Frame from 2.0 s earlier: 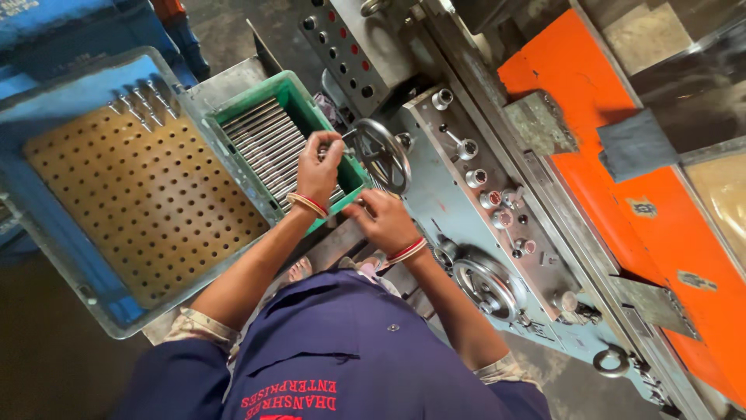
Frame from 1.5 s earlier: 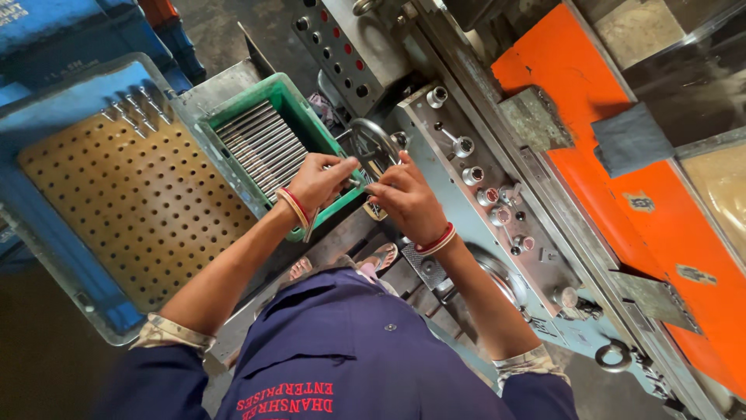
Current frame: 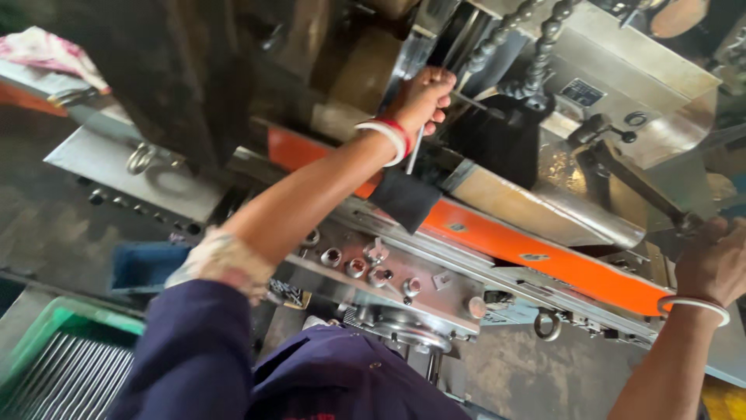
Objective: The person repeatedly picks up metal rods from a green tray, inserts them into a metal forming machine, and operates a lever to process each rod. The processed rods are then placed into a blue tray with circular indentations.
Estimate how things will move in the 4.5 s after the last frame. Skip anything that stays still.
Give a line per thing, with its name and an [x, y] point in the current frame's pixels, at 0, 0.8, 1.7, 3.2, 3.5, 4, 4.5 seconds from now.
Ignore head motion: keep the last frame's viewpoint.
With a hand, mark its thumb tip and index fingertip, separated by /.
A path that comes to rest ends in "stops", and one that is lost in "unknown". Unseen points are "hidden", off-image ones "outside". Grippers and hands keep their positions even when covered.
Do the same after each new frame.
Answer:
steel rod: [415, 149] [461, 145] [460, 143] [458, 101] [461, 99] [463, 103] hidden
steel rod: [473, 103] [473, 103] [473, 103] [462, 105] [463, 102] [457, 117] hidden
long metal machine lever: [643, 187] [646, 200] [650, 201] [654, 197] [643, 200] [645, 184] hidden
small dark drive clamp: hidden [434, 93] [434, 93] [425, 105] [427, 105] [420, 107] hidden
left hand: [452, 81]/[450, 85] [459, 79]/[463, 93] [451, 78]/[459, 91] [442, 85]/[439, 84] [440, 84]/[440, 83] [436, 85]/[444, 90] unknown
right hand: [715, 229]/[716, 233] [712, 237]/[712, 265] [715, 239]/[715, 269] [727, 235]/[723, 258] [714, 243]/[710, 276] [647, 303]/[672, 295] [438, 300]/[444, 286]

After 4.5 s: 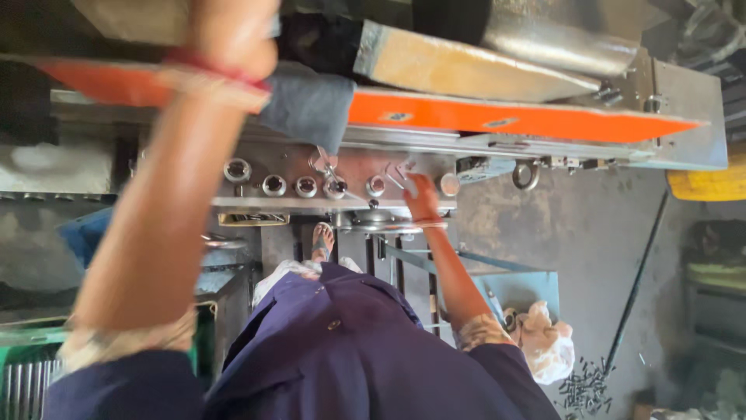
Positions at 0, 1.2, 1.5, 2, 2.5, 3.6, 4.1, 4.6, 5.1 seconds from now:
steel rod: hidden [102, 315] [153, 293] [128, 366] [168, 403] [128, 414] [133, 397] [135, 392] [145, 383]
micrometer: [497, 310] [507, 316] [510, 306] [514, 263] [213, 380] [100, 410] [102, 384] [109, 369] [130, 354]
small dark drive clamp: hidden hidden [86, 272] [86, 342] outside outside outside outside [54, 417]
right hand: [406, 185]/[408, 168] [512, 308]/[522, 300] [503, 308]/[509, 299] [514, 231]/[503, 245] [234, 304]/[211, 297] [107, 309]/[94, 321] [110, 288]/[91, 305] [107, 277]/[98, 303] [120, 278]/[104, 299]

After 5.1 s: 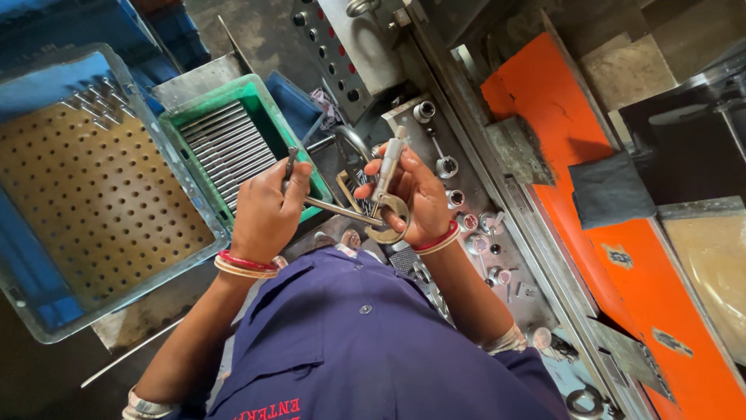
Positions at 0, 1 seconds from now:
micrometer: [385, 190] [365, 176]
right hand: [409, 152]/[383, 150] [392, 136]/[364, 129]

